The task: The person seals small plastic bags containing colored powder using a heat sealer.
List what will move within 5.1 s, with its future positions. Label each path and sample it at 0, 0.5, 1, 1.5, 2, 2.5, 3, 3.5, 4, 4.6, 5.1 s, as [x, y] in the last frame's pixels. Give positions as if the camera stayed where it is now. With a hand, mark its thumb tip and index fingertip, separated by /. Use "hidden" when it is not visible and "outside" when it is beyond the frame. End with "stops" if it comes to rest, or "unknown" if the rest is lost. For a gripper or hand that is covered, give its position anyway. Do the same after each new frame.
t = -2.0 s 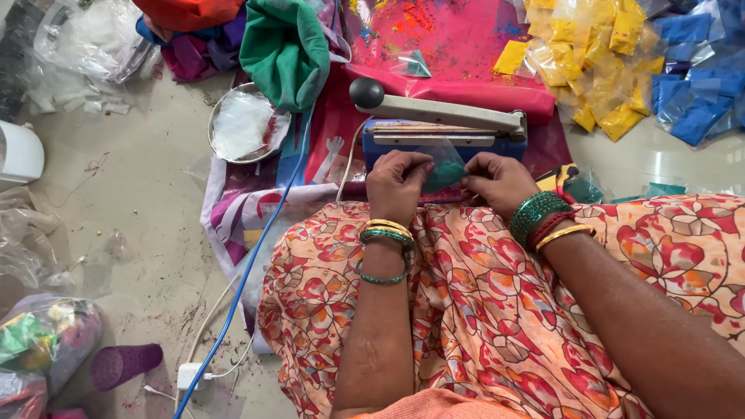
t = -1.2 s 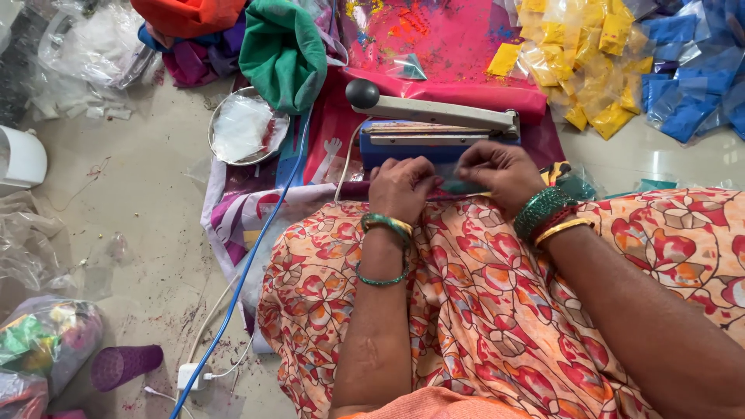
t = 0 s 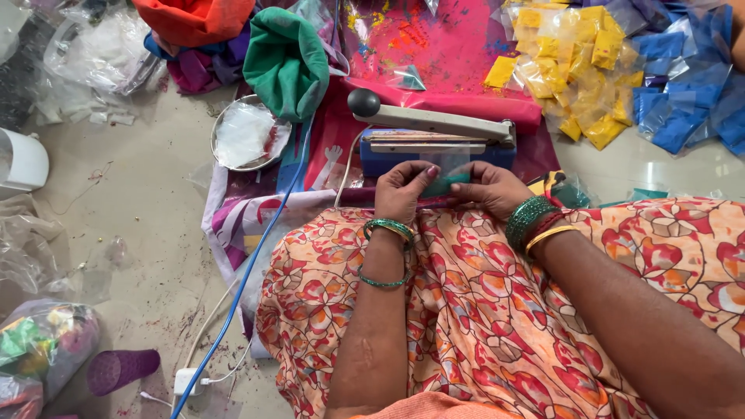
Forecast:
small bag of green powder: [446, 175] [422, 183] [423, 174] [432, 159] [435, 160] [436, 161] [436, 161] [438, 170] [442, 164] stops
left hand: [433, 170]/[434, 166] [380, 149]/[367, 140] [387, 78]/[364, 77] [399, 88]/[369, 93] [384, 98]/[361, 106] [373, 104]/[364, 112] [380, 107]/[363, 106] [399, 95]/[361, 68] [416, 171]/[404, 171] [427, 161]/[424, 163] [426, 164]/[423, 162]
right hand: [457, 188]/[455, 175] [441, 189]/[436, 189] [440, 177]/[435, 177] [443, 169]/[439, 166] [446, 169]/[441, 167] [468, 169]/[455, 177] [469, 175]/[453, 186] [463, 172]/[445, 184] [458, 167]/[447, 174] [453, 161]/[445, 169] [453, 163]/[446, 168]

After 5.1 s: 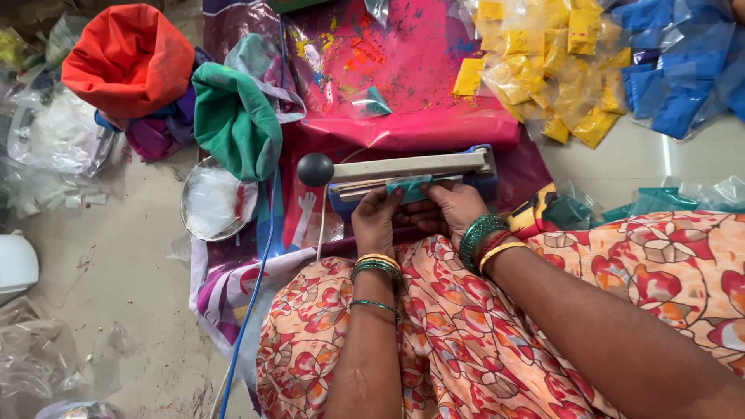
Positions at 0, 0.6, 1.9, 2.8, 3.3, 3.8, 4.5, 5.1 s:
small bag of green powder: [409, 187] [406, 186] [397, 203] [414, 218] [404, 225] [408, 222] [409, 214] [404, 212]
left hand: [398, 190]/[396, 186] [393, 187]/[392, 184] [389, 204]/[384, 196] [408, 213]/[403, 204] [400, 214]/[396, 214] [400, 214]/[397, 216] [389, 206]/[394, 211] [369, 199]/[387, 201]
right hand: [424, 185]/[419, 188] [424, 184]/[417, 184] [415, 211]/[409, 203] [414, 205]/[412, 201] [409, 221]/[411, 212] [416, 221]/[418, 218] [421, 200]/[420, 203] [419, 207]/[419, 205]

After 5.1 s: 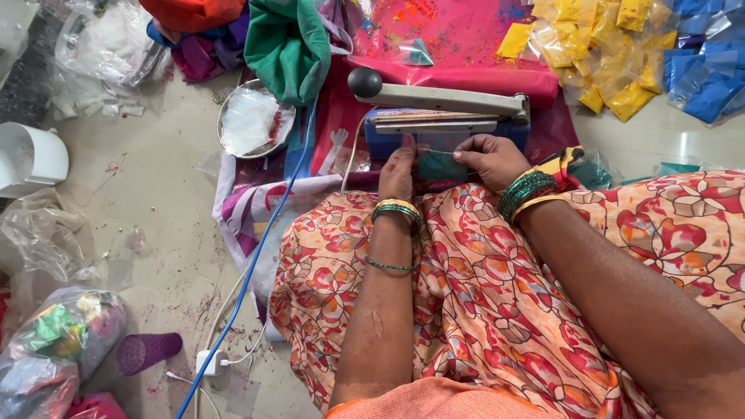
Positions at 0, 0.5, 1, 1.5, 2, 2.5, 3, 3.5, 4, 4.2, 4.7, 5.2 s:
small bag of green powder: [440, 157] [635, 65] [543, 112] [466, 152] [478, 169] [476, 168] [474, 169] [478, 167] [470, 165] [468, 165] [470, 166] [473, 172]
left hand: [409, 138]/[424, 147] [368, 138]/[399, 143] [405, 132]/[414, 138] [457, 160]/[458, 149] [473, 169]/[470, 163] [468, 163]/[467, 160] [466, 159]/[468, 159] [463, 157]/[465, 156] [457, 159]/[457, 158] [456, 156]/[458, 155] [456, 155]/[460, 154] [463, 158]/[465, 156]
right hand: [455, 155]/[455, 154] [636, 78]/[637, 74] [735, 226]/[733, 221] [488, 147]/[486, 148] [487, 151]/[484, 150] [485, 153]/[483, 152] [482, 157]/[480, 155] [485, 160]/[483, 154] [483, 158]/[483, 152] [482, 158]/[478, 151] [482, 156]/[476, 150] [476, 156]/[471, 150]

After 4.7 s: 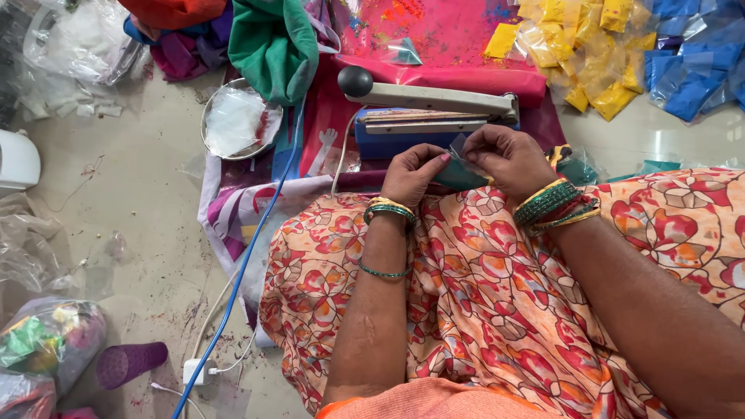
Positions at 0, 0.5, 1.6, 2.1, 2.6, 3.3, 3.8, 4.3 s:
left hand: [446, 156]/[450, 155] [452, 158]/[454, 157] [450, 160]/[452, 158] [427, 168]/[424, 160] [445, 170]/[453, 164] [439, 161]/[444, 153] [435, 151]/[430, 148] [436, 156]/[436, 152]
right hand: [472, 156]/[465, 151] [466, 157]/[461, 151] [463, 159]/[459, 155] [620, 103]/[632, 84] unknown

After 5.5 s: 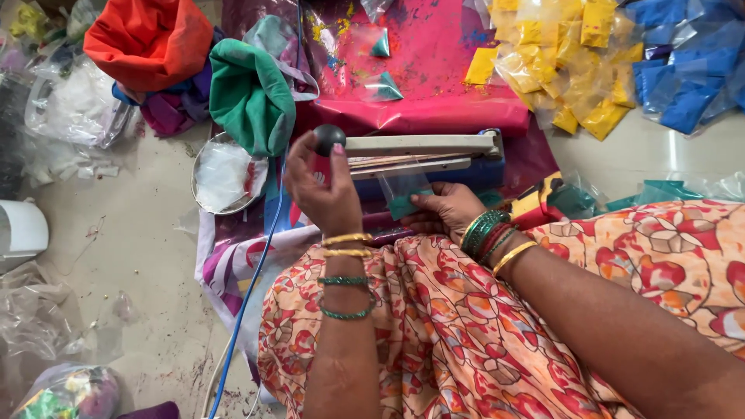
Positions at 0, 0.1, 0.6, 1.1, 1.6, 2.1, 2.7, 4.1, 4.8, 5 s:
small bag of green powder: [406, 192] [406, 191] [417, 181] [423, 170] [424, 170] stops
left hand: [337, 147]/[312, 135] [326, 133]/[302, 118] [341, 102]/[318, 90] [360, 100]/[324, 95] [355, 107]/[322, 104] [361, 109]/[328, 113] [372, 115]/[336, 111] [414, 169]/[411, 169] [410, 169]/[406, 165] [410, 178]/[403, 171]
right hand: [416, 195]/[413, 195] [416, 196]/[413, 195] [422, 177]/[418, 176] [428, 168]/[422, 169] [428, 167]/[424, 170] [439, 194]/[442, 184] [434, 197]/[428, 190] [443, 166]/[438, 164] [440, 167]/[434, 161] [437, 175]/[433, 170]

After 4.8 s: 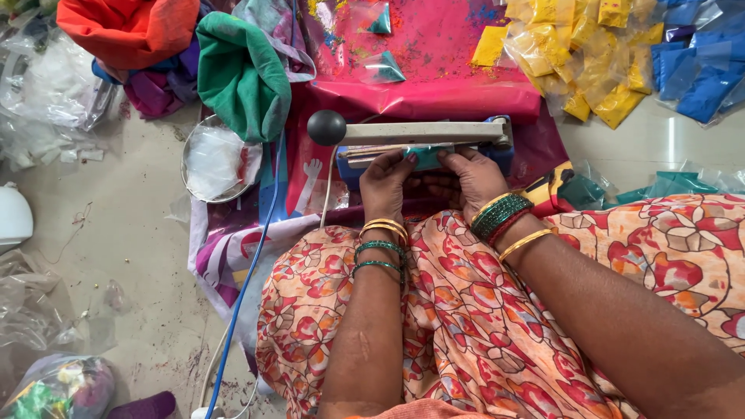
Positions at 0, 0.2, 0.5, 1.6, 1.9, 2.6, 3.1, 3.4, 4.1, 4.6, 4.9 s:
small bag of green powder: hidden hidden hidden [506, 194] [506, 194] [474, 181] [477, 189] [482, 180] [484, 179] [476, 178] [477, 195]
left hand: [411, 156]/[407, 152] [411, 166]/[404, 158] [413, 178]/[406, 168] [474, 198]/[493, 184] [483, 205]/[510, 187] [465, 188]/[469, 180] [450, 181]/[450, 154] [456, 187]/[457, 178] [460, 184]/[460, 182] [459, 187]/[455, 180] [466, 191]/[464, 184]
right hand: [442, 154]/[436, 148] [439, 163]/[435, 157] [436, 171]/[432, 163] unknown

